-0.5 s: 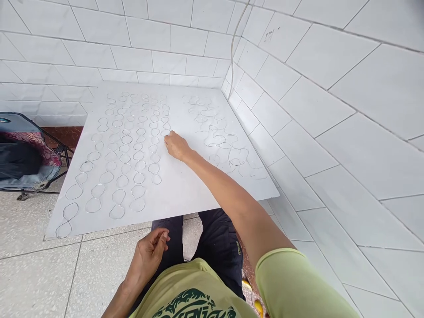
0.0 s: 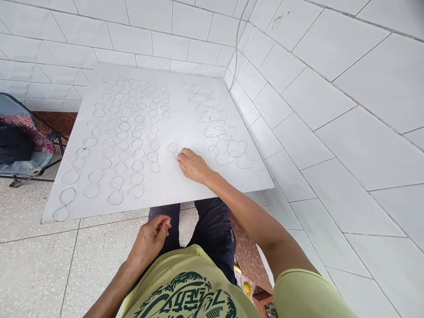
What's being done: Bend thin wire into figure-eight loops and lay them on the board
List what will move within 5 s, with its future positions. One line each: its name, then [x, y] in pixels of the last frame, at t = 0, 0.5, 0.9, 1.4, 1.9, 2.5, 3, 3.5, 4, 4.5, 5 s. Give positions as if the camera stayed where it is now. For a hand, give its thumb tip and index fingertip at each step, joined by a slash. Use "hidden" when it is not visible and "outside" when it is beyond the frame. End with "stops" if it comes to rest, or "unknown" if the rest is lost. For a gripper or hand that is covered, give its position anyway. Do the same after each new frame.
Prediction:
thin looped wire: [175, 152] [189, 179] [194, 186] [190, 199] [188, 203] [187, 206] [189, 207] [189, 208] [193, 208] [187, 206] [195, 211]
left hand: [169, 223]/[172, 223] [175, 222]/[177, 222] [176, 223]/[177, 223] [187, 213]/[185, 205] [173, 200]/[181, 205] [186, 213]/[189, 219] [188, 217]/[189, 227] [187, 217]/[189, 222] [186, 221]/[189, 224] [184, 215]/[187, 219] [179, 213]/[184, 209]
right hand: [182, 161]/[179, 165] [190, 200]/[191, 195] [198, 202]/[193, 202] [198, 198]/[200, 199] [190, 207]/[191, 209] [188, 209]/[187, 215] [193, 200]/[192, 209] [197, 199]/[195, 206] [193, 204]/[193, 218] [192, 206]/[189, 216] [193, 208]/[193, 220]

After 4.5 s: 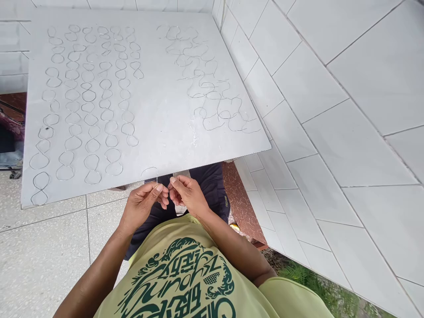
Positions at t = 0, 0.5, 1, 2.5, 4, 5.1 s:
thin looped wire: [158, 179] [166, 183] [163, 185] [164, 182] [163, 179] [160, 183]
left hand: [163, 188]/[169, 192] [154, 187]/[160, 182] [148, 182]/[153, 181] [161, 163]/[165, 168] [163, 171]/[158, 186] [155, 159]/[156, 169]
right hand: [172, 178]/[171, 189] [174, 180]/[175, 192] [172, 183]/[173, 195] [183, 186]/[184, 187] [163, 190]/[161, 193] [180, 182]/[180, 188]

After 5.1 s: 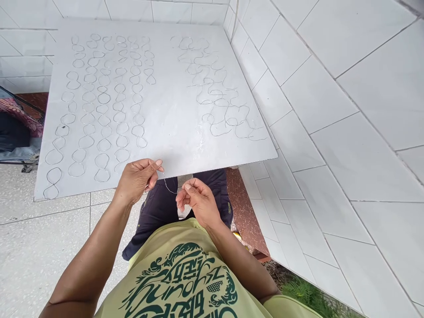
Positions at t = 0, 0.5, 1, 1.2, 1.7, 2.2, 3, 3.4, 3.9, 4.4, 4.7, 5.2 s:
thin looped wire: [167, 184] [173, 182] [171, 181] [173, 179] [171, 173] [170, 172] [177, 170] [176, 178] [180, 174] [187, 159] [191, 143] [193, 138]
left hand: [163, 159]/[163, 170] [158, 152]/[168, 165] [169, 163]/[157, 176] [151, 151]/[169, 169] [178, 180]/[180, 188] [177, 178]/[179, 189] [169, 170]/[179, 169] [164, 163]/[175, 167] [157, 159]/[175, 162] [158, 165]/[171, 170] [161, 166]/[172, 170] [162, 167]/[171, 170]
right hand: [186, 184]/[186, 190] [192, 183]/[190, 190] [189, 182]/[186, 190] [192, 180]/[189, 187] [193, 180]/[189, 182] [193, 181]/[189, 184] [192, 179]/[191, 187] [188, 184]/[188, 191] [192, 180]/[191, 187] [199, 170]/[198, 177] [204, 152]/[203, 160] [206, 145]/[206, 153]

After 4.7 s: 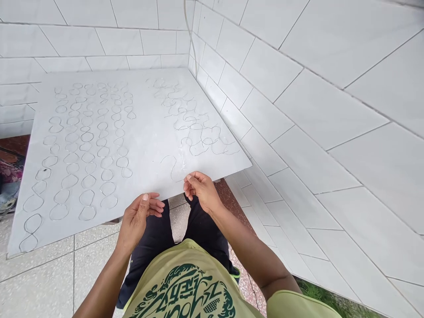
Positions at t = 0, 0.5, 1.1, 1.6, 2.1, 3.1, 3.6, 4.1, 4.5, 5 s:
thin looped wire: [174, 169] [175, 165] [206, 156] [200, 157] stops
thin looped wire: [125, 167] [125, 167] [125, 167] [125, 167] [125, 167] [147, 188] [141, 200] [148, 216] [149, 218] [160, 222]
left hand: [148, 195]/[159, 196] [149, 196]/[158, 196] [154, 196]/[159, 196] [156, 196]/[160, 196] [158, 199]/[161, 198] [155, 221]/[158, 221] [143, 211]/[151, 214] [148, 218]/[145, 235] [152, 222]/[145, 241] [155, 227]/[161, 216]
right hand: [186, 175]/[187, 182] [187, 168]/[189, 175] [216, 159]/[217, 165] [208, 160]/[210, 165] [212, 163]/[213, 167] [147, 218]/[141, 201] [154, 232]/[140, 218] [155, 204]/[152, 209] [161, 203]/[160, 209] [162, 212]/[165, 220]

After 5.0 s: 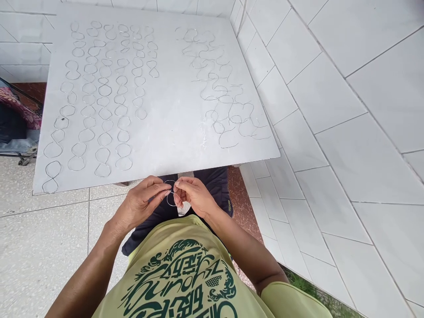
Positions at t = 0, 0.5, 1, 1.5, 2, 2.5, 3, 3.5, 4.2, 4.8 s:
thin looped wire: [171, 193] [170, 184] [167, 185] [171, 194] [172, 199] [168, 197] [177, 208] [176, 220] [167, 210] [173, 194]
left hand: [166, 196]/[173, 187] [174, 193]/[170, 202] [172, 191]/[174, 200] [175, 200]/[176, 209] [176, 204]/[176, 213] [171, 201]/[174, 208] [180, 218]/[178, 224] [177, 231]/[176, 236] [172, 213]/[175, 216] [162, 182]/[164, 192]
right hand: [174, 183]/[176, 191] [174, 187]/[177, 192] [182, 174]/[178, 188] [183, 180]/[179, 191] [184, 185]/[181, 196] [190, 192]/[181, 198] [187, 194]/[186, 203] [185, 200]/[183, 208] [178, 220]/[177, 221] [182, 197]/[182, 205]

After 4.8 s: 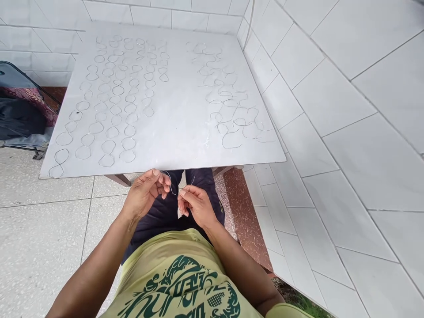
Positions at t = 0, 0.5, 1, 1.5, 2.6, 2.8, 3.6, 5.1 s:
thin looped wire: [171, 185] [174, 183] [176, 181] [179, 183] [180, 183] [180, 183] [178, 187] [175, 198]
left hand: [161, 172]/[162, 183] [165, 168]/[165, 181] [165, 170]/[170, 180] [167, 176]/[175, 181] [167, 173]/[175, 178] [170, 180]/[174, 175] [171, 179]/[178, 178] [169, 177]/[173, 190]
right hand: [181, 191]/[180, 200] [174, 191]/[171, 198] [179, 190]/[178, 198] [182, 190]/[181, 197] [182, 189]/[178, 195] [183, 189]/[179, 195] [180, 193]/[177, 201] [184, 186]/[181, 195]

